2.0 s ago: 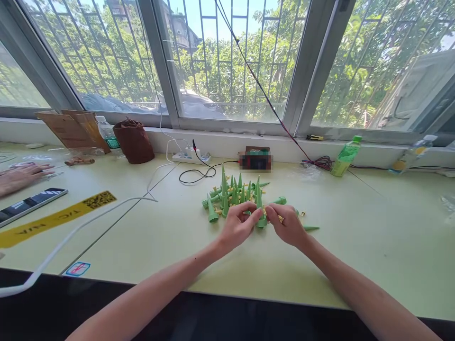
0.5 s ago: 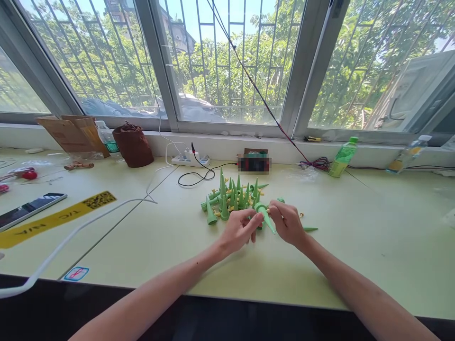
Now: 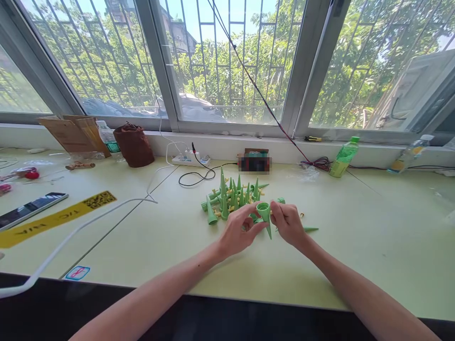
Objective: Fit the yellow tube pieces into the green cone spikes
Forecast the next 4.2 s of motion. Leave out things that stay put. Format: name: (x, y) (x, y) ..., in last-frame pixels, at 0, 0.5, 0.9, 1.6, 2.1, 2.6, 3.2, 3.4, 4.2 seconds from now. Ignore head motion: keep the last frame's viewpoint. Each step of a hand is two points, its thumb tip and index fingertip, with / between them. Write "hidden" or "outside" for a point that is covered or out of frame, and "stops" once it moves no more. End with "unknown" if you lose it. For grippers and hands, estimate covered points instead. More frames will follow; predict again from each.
green cone spike: (265, 216) (269, 210) (263, 215) (263, 208) (259, 204) stops
left hand: (266, 223)/(264, 205) (255, 209)/(259, 219) (260, 209)/(259, 225) (263, 219)/(265, 216) (263, 216)/(256, 222) (263, 215)/(258, 225) (262, 217)/(257, 226) (263, 217)/(256, 225) (261, 213)/(262, 221)
right hand: (272, 203)/(280, 222) (276, 203)/(278, 219) (271, 209)/(273, 225) (268, 203)/(276, 222) (265, 208)/(274, 223) (261, 215)/(277, 226) (259, 219)/(272, 229) (258, 218)/(272, 229) (253, 226)/(271, 232)

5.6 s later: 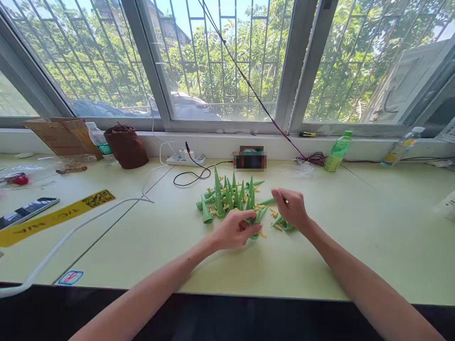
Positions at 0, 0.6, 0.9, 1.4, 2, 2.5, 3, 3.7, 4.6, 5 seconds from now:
green cone spike: (253, 227) (251, 222) (249, 218) (251, 217) (250, 207) (236, 201) (235, 201) (240, 202) stops
yellow tube piece: hidden hidden (259, 205) (260, 206) (262, 205) (259, 195) (256, 199) (252, 207) stops
left hand: (263, 227)/(253, 232) (258, 218)/(251, 224) (260, 219)/(256, 218) (261, 224)/(256, 225) (260, 224)/(258, 229) (246, 202)/(243, 204) (244, 201)/(242, 205) (248, 205)/(246, 207) (249, 208)/(247, 209) (247, 205)/(246, 207)
right hand: (274, 191)/(285, 206) (268, 205)/(268, 207) (264, 206)/(262, 208) (265, 205)/(264, 209) (265, 203)/(266, 208) (263, 197)/(261, 197) (262, 202)/(257, 201) (256, 207)/(254, 209) (254, 208)/(256, 214) (255, 209)/(253, 209)

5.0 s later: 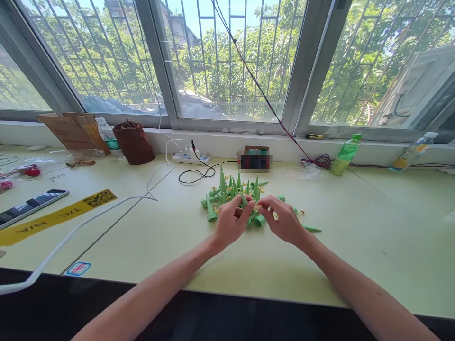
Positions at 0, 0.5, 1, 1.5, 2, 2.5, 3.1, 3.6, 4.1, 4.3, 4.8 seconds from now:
green cone spike: (245, 202) (244, 202) (244, 200) (245, 201) (249, 207) (246, 211) (246, 213) (245, 215) (247, 217) stops
left hand: (252, 205)/(251, 207) (252, 205)/(250, 206) (253, 203)/(251, 207) (254, 204)/(251, 208) (260, 214)/(256, 211) (256, 214)/(257, 210) (258, 216)/(260, 210) (257, 215)/(260, 211) (257, 217)/(260, 216) stops
right hand: (260, 209)/(258, 209) (259, 209)/(257, 209) (260, 209)/(258, 209) (260, 208)/(260, 211) (263, 205)/(274, 219) (265, 210)/(262, 210) (265, 210)/(269, 219) (264, 211)/(264, 212) (264, 209)/(273, 219) stops

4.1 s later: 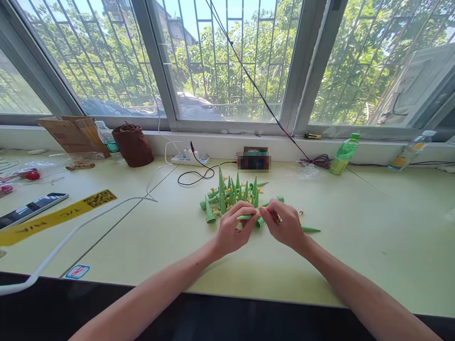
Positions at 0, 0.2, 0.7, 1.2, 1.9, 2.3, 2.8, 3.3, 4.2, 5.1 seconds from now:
green cone spike: (246, 218) (246, 218) (247, 221) (245, 223) (244, 224) (245, 225) (248, 219) (244, 218) (213, 207) (211, 214)
yellow tube piece: (258, 210) (258, 211) (258, 212) (258, 212) (258, 213) (258, 213) (261, 212) (258, 220) hidden hidden
left hand: (255, 217)/(259, 216) (255, 218)/(259, 217) (255, 220)/(260, 218) (256, 220)/(261, 218) (256, 221)/(261, 221) (256, 221)/(261, 222) (257, 219)/(260, 215) (249, 216)/(254, 212) (219, 194)/(211, 194) (201, 182)/(200, 186)
right hand: (263, 209)/(272, 220) (262, 209)/(273, 221) (262, 209)/(272, 222) (262, 210)/(268, 221) (262, 211)/(269, 223) (261, 209)/(273, 224) (272, 203)/(274, 219) (270, 201)/(272, 216) (264, 206)/(268, 221) (267, 198)/(277, 213)

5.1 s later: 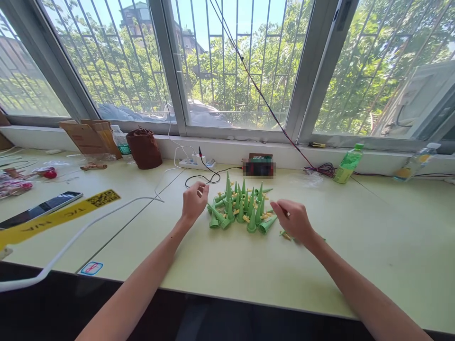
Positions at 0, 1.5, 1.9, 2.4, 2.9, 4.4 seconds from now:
left hand: (209, 186)/(208, 189) (206, 187)/(204, 201) (204, 186)/(203, 200) (201, 188)/(200, 192) (217, 199)/(210, 213) (270, 237)/(270, 231)
right hand: (274, 204)/(283, 219) (261, 181)/(262, 179) (263, 181)/(262, 178) (270, 184)/(270, 186) (286, 197)/(284, 202) (280, 218)/(278, 220)

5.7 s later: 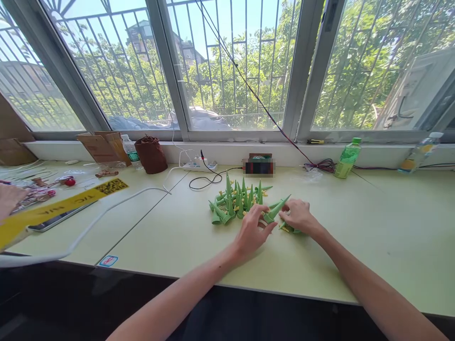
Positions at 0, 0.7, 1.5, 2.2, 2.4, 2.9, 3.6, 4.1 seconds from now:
green cone spike: (275, 210) (270, 205) (266, 203) (268, 203) (271, 204) (274, 207) (269, 205) (268, 206)
left hand: (276, 223)/(271, 214) (274, 216)/(269, 210) (263, 205)/(268, 209) (267, 208)/(269, 206) (270, 212)/(272, 206) (272, 215)/(272, 211) (265, 207)/(267, 208) (265, 207)/(267, 210)
right hand: (281, 212)/(284, 213) (277, 202)/(277, 205) (274, 204)/(273, 210) (274, 204)/(274, 210) (276, 204)/(276, 209) (276, 203)/(275, 207) (276, 200)/(278, 201) (276, 201)/(276, 202)

